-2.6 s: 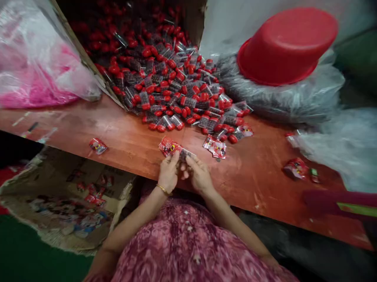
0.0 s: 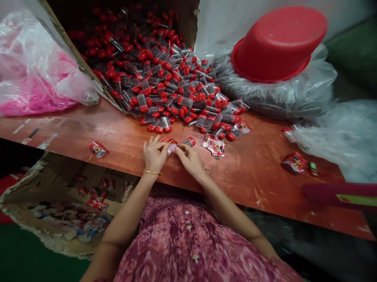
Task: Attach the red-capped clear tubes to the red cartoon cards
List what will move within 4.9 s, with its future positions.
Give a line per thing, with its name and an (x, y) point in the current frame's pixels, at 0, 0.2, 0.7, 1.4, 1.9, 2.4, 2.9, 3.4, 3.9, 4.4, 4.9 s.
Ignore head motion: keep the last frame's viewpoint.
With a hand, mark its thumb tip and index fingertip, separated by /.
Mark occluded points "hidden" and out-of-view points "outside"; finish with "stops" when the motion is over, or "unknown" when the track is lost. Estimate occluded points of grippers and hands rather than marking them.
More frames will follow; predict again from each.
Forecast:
red-capped clear tube: (188, 143) (188, 143) (189, 149) (191, 159) (185, 161) (182, 151) (170, 148) (109, 147) stops
red cartoon label sleeve: (170, 146) (169, 143) (170, 147) (173, 149) (172, 151) (173, 148) (167, 145) (110, 147) stops
red cartoon label sleeve: hidden hidden hidden hidden hidden hidden hidden (166, 147) (168, 146) (176, 146) (174, 147)
left hand: (169, 145)/(170, 144) (170, 148)/(168, 146) (169, 146)/(166, 149) (172, 146)/(171, 152) (180, 152)/(177, 152) (183, 151)/(180, 149) (174, 147)/(173, 148) (143, 138)/(147, 138) (169, 146)/(172, 146) (174, 146)/(173, 145) (172, 141)/(170, 145)
right hand: (176, 148)/(175, 150) (175, 144)/(175, 154) (178, 143)/(181, 143) (196, 157)/(191, 156) (190, 160)/(186, 159) (184, 153)/(185, 153) (181, 151)/(184, 154) (196, 127)/(198, 118) (188, 149)/(185, 146) (182, 142)/(184, 153) (195, 143)/(199, 142)

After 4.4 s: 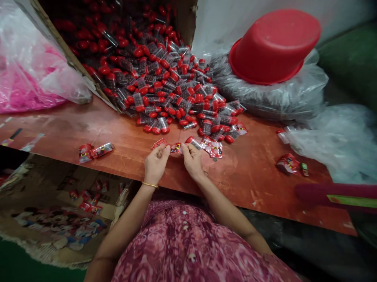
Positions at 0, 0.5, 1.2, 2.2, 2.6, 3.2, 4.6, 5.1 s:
red-capped clear tube: (194, 143) (194, 143) (191, 160) (182, 156) (176, 156) (163, 150) (121, 146) (121, 146)
red cartoon label sleeve: (174, 148) (172, 149) (175, 153) (170, 147) (169, 151) (161, 147) (123, 145) (123, 145)
red-capped clear tube: (163, 125) (163, 125) (163, 125) (163, 125) (163, 125) (163, 125) (163, 125) (168, 136)
left hand: (173, 148)/(171, 147) (170, 143)/(168, 147) (174, 147)/(173, 150) (179, 151)/(173, 151) (179, 150)/(178, 150) (171, 150)/(171, 149) (166, 145)/(165, 140) (162, 142)/(161, 149)
right hand: (180, 144)/(182, 155) (193, 144)/(197, 143) (193, 157)/(194, 158) (185, 154)/(186, 154) (180, 154)/(181, 155) (169, 157)/(170, 157) (169, 143)/(170, 150) (178, 148)/(172, 144)

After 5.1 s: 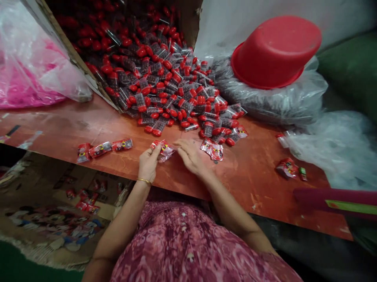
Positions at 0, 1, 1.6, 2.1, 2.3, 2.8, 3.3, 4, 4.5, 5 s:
red-capped clear tube: (170, 138) (182, 164) (181, 164) (180, 158) (179, 158) (176, 159) (173, 164) (181, 165) (189, 169) (178, 157)
red cartoon label sleeve: (166, 150) (169, 154) (171, 153) (172, 148) (168, 147) (169, 150) (163, 149) (172, 152) (178, 156) (170, 148)
left hand: (164, 143)/(163, 150) (167, 147)/(168, 154) (173, 150)/(173, 157) (178, 153)/(175, 152) (171, 149)/(172, 154) (175, 156)/(172, 156) (175, 151)/(177, 159) (190, 149)/(184, 159) (185, 158)/(189, 168) (180, 149)/(181, 153)
right hand: (180, 149)/(173, 145) (182, 165)/(181, 168) (181, 165)/(179, 167) (185, 154)/(183, 160) (183, 155)/(181, 157) (181, 156)/(179, 160) (179, 155)/(177, 164) (186, 159)/(182, 163) (192, 159)/(191, 162) (184, 156)/(179, 159)

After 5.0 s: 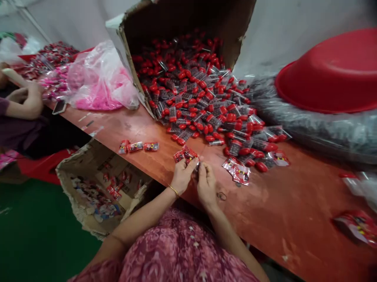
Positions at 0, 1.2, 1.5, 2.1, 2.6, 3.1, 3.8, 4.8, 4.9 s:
red-capped clear tube: (195, 165) (200, 168) (203, 168) (198, 164) (152, 144) (132, 134) stops
red cartoon label sleeve: (190, 155) (191, 155) (194, 155) (192, 158) (153, 146) (132, 133) stops
red cartoon label sleeve: (179, 157) (179, 157) (179, 157) (179, 157) (179, 157) (182, 157) (190, 156) (185, 157) (185, 158)
left hand: (198, 158)/(199, 162) (200, 151)/(200, 160) (206, 152)/(208, 158) (194, 156)/(200, 162) (155, 140)/(154, 146) (184, 157)/(182, 153) (195, 155)/(195, 150) (186, 159)/(186, 161) (186, 159)/(186, 161)
right hand: (201, 166)/(196, 169) (202, 162)/(197, 161) unknown

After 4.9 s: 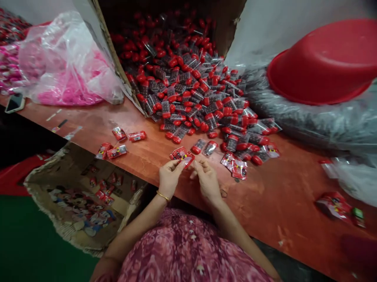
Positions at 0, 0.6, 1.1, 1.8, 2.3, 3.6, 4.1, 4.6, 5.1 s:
red-capped clear tube: (210, 148) (210, 148) (210, 148) (210, 148) (209, 150) (208, 185) (207, 180) (202, 171) (186, 164)
red cartoon label sleeve: (187, 161) (194, 164) (195, 165) (195, 165) (190, 160) (197, 173) (193, 168) (190, 163) (182, 158)
left hand: (187, 161)/(187, 162) (192, 165)/(188, 160) (187, 165)/(188, 162) (189, 162)/(194, 169) (198, 156)/(198, 156) (200, 168)/(198, 167) (200, 170)/(196, 165) (202, 167)/(198, 166) (193, 162)/(192, 165)
right hand: (193, 162)/(191, 161) (199, 163)/(195, 169) unknown

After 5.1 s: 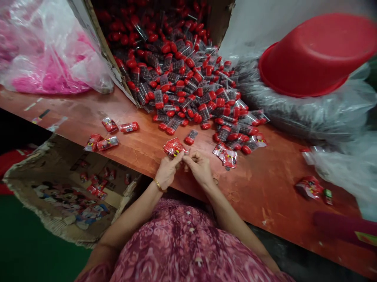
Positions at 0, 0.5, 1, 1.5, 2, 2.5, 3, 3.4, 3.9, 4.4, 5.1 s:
red-capped clear tube: (178, 154) (129, 138) stops
red cartoon label sleeve: (175, 148) (130, 137) stops
red-capped clear tube: (191, 137) (193, 141) (198, 152) (206, 151) (200, 152) (199, 162) (197, 163) (195, 162) (187, 162) (190, 156) (166, 145)
red cartoon label sleeve: (172, 146) (172, 146) (175, 146) (181, 146) (178, 147) (180, 149) (183, 150) (179, 151) (175, 147) (179, 146) (169, 146)
left hand: (186, 152)/(185, 155) (137, 131)/(142, 136) (176, 146)/(177, 145) (178, 146)/(177, 146) (178, 142)/(173, 148) (182, 145)/(178, 150) (185, 146)/(182, 152) (191, 155)/(186, 153) (187, 149)/(185, 149) (189, 147)/(186, 149) (168, 143)/(170, 147)
right hand: (182, 156)/(186, 161) (191, 141)/(193, 136) (196, 152)/(201, 147) (186, 146)/(185, 155) (198, 156)/(200, 145) (199, 167)/(200, 156) (196, 168)/(195, 156) (194, 167)/(193, 155) (185, 166)/(186, 153) (187, 161)/(189, 151) (185, 145)/(191, 151)

